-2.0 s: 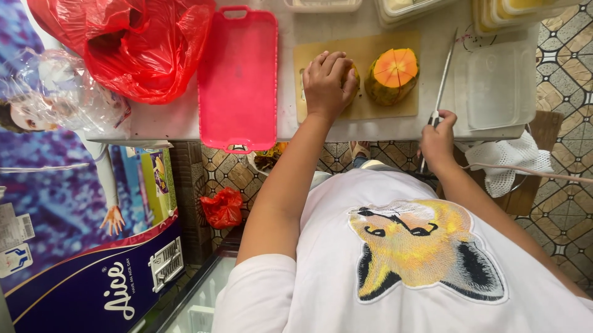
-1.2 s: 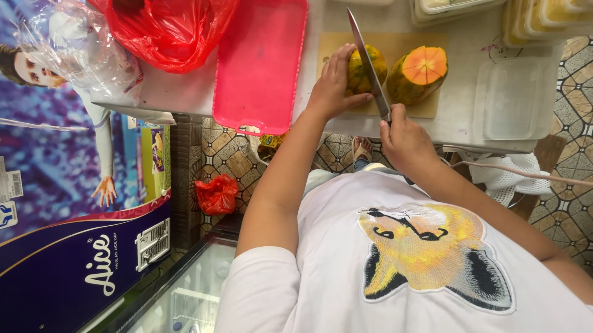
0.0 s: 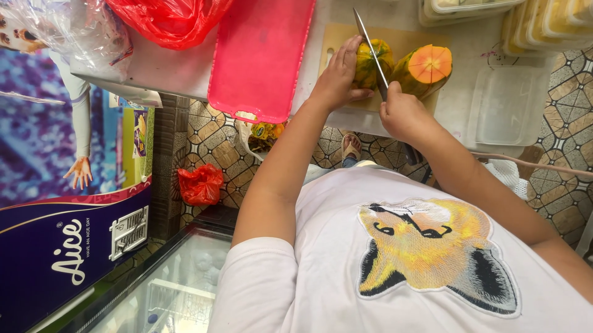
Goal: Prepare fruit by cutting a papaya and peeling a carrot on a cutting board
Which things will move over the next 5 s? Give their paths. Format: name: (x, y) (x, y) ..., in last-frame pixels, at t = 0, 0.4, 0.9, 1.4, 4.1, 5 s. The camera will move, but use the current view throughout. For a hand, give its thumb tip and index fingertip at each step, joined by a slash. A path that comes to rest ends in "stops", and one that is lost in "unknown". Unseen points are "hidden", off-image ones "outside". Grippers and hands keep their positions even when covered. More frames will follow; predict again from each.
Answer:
large kitchen knife with black handle: (378, 68) (375, 71) (374, 94) (347, 38) hidden (474, 59)
rounded green-yellow papaya half: (372, 64) (373, 65) (381, 61) (379, 68) (359, 75) (356, 74)
left hand: (371, 94)/(360, 38) (372, 96)/(362, 40) (397, 74)/(390, 28) (391, 74)/(387, 51) (353, 99)/(324, 78) (371, 94)/(325, 77)
right hand: (385, 103)/(393, 103) (378, 110)/(386, 106) (375, 111)/(379, 104) (364, 115)/(366, 106) outside (468, 88)/(479, 94)

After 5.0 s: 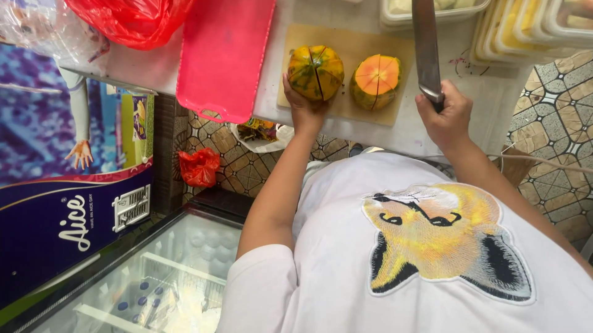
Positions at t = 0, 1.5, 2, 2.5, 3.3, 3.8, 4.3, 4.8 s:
large kitchen knife with black handle: (428, 65) (424, 75) (417, 71) (415, 75) (420, 78) (419, 79) (345, 101) (287, 132)
orange papaya wedge: hidden hidden hidden (373, 88) (362, 97) (340, 120) (253, 147) (234, 160)
left hand: (333, 94)/(283, 76) (375, 100)/(368, 80) (378, 101)/(366, 77) (374, 101)/(366, 80) (367, 105)/(353, 91) (338, 127)/(328, 112) (244, 158)/(248, 149) (215, 168)/(217, 157)
right hand: (421, 96)/(432, 103) (412, 98)/(425, 105) (407, 98)/(417, 102) (406, 101)/(416, 104) (409, 104)/(421, 110) (409, 105)/(420, 111) (356, 126)/(367, 129) (305, 154)/(313, 146)

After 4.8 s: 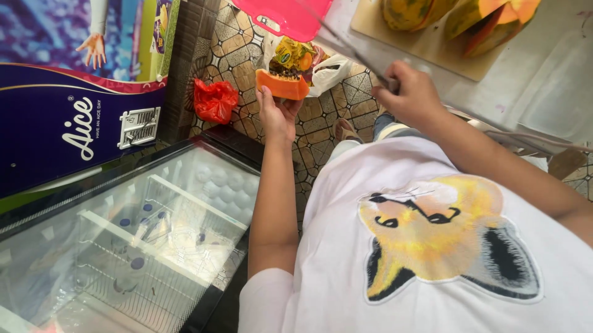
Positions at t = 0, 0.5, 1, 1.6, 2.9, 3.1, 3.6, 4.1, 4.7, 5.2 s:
large kitchen knife with black handle: (361, 59) (309, 101) (265, 103) (283, 112) (276, 102) (273, 95) (274, 70) (275, 57) (305, 55) (288, 77)
orange papaya wedge: (282, 85) (272, 107) (278, 82) (279, 90) (285, 101) (284, 104) (282, 92) (267, 109) (274, 113) (261, 114)
left hand: (261, 89)/(262, 78) (253, 100)/(262, 93) (271, 86)/(282, 75) (268, 89)/(281, 77) (270, 93)/(282, 85) (270, 93)/(282, 84) (272, 80)/(286, 82) (255, 101)/(269, 99) (260, 108)/(272, 104) (234, 105)/(257, 99)
right hand: (376, 90)/(388, 83) (341, 112)/(351, 112) (301, 121)/(303, 105) (307, 125)/(306, 101) (296, 106)/(299, 92) (293, 97)/(294, 87) (286, 77)/(291, 70) (294, 72)/(285, 53) (321, 68)/(303, 49) (300, 92)/(305, 82)

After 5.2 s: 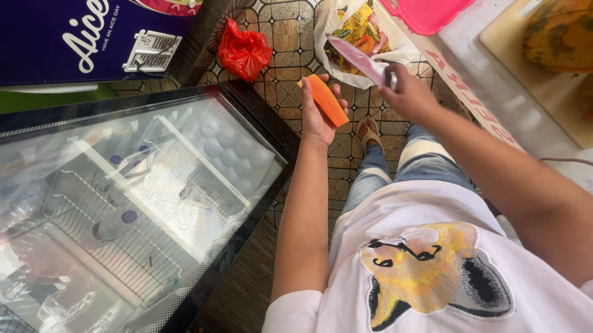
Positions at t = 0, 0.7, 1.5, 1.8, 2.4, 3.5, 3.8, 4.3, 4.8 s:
large kitchen knife with black handle: (366, 66) (349, 129) (343, 133) (343, 126) (351, 95) (337, 147) (341, 141) (338, 135) (339, 120)
orange papaya wedge: (326, 101) (341, 92) (346, 106) (351, 112) (357, 131) (328, 105) (334, 103) (337, 106) (344, 118)
left hand: (301, 80)/(326, 81) (327, 66)/(338, 67) (333, 80)/(348, 82) (340, 83)/(355, 84) (352, 94)/(369, 103) (319, 83)/(327, 81) (325, 83)/(331, 80) (322, 83)/(331, 80) (334, 87)/(345, 87)
right hand: (375, 89)/(382, 78) (374, 152)/(361, 120) (366, 153)/(359, 124) (367, 148)/(361, 116) (379, 121)/(367, 93) (359, 156)/(342, 123) (369, 151)/(351, 122) (364, 148)/(351, 114) (365, 137)/(358, 101)

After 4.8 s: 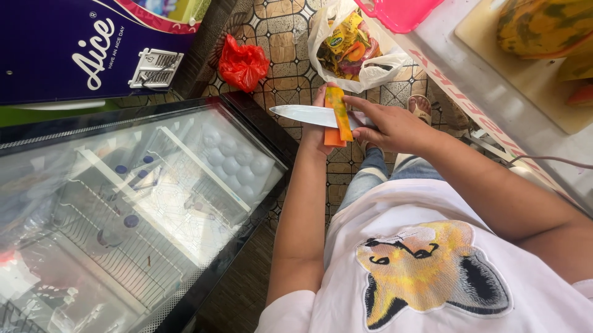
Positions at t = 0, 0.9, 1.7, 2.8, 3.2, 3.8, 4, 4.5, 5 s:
large kitchen knife with black handle: (326, 117) (327, 107) (316, 69) (312, 95) (314, 80) (337, 49) (339, 45) (407, 76) outside
orange papaya wedge: (335, 117) (329, 104) (317, 85) (307, 90) (316, 96) (304, 115) (304, 124) (409, 24) hidden
left hand: (323, 88)/(333, 87) (322, 77)/(336, 75) (316, 62)/(330, 63) (305, 73)/(318, 71) (312, 75)/(325, 76) (301, 105)/(315, 104) (297, 115)/(310, 113) (366, 16)/(356, 2) (566, 89)/outside
right hand: (352, 131)/(343, 98) (351, 118)/(340, 90) (336, 80)/(333, 62) (330, 107)/(324, 79) (335, 97)/(330, 72) (346, 67)/(349, 56) (344, 57)/(354, 28) (415, 112)/(422, 79) outside

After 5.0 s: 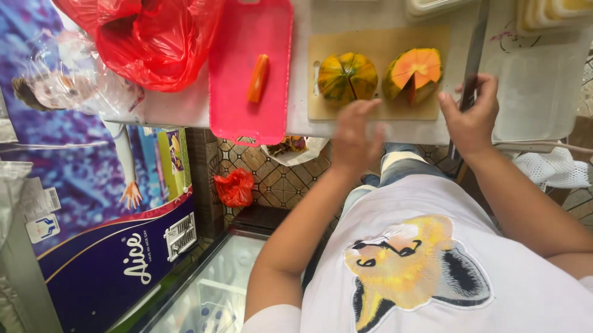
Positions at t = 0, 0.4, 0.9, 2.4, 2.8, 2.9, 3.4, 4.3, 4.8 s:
large kitchen knife with black handle: (473, 65) (467, 39) (450, 39) (306, 187) (291, 205) (288, 205) (282, 207) (271, 181) (264, 157)
orange papaya wedge: (423, 81) (423, 81) (430, 85) (304, 191) (287, 181) (284, 183) (277, 186) (285, 190) (262, 186)
left hand: (380, 123)/(377, 102) (430, 125)/(405, 109) (454, 96)/(415, 82) (289, 179)/(290, 168) (278, 174)/(283, 162) (276, 175)/(280, 163) (271, 179)/(274, 168) (278, 173)/(284, 169) (254, 171)/(267, 166)
right hand: (443, 95)/(468, 85) (443, 67)/(459, 60) (433, 69)/(455, 52) (328, 198)/(312, 176) (311, 204)/(296, 190) (308, 204)/(294, 191) (303, 205)/(289, 193) (287, 184)/(279, 169) (274, 162)/(273, 153)

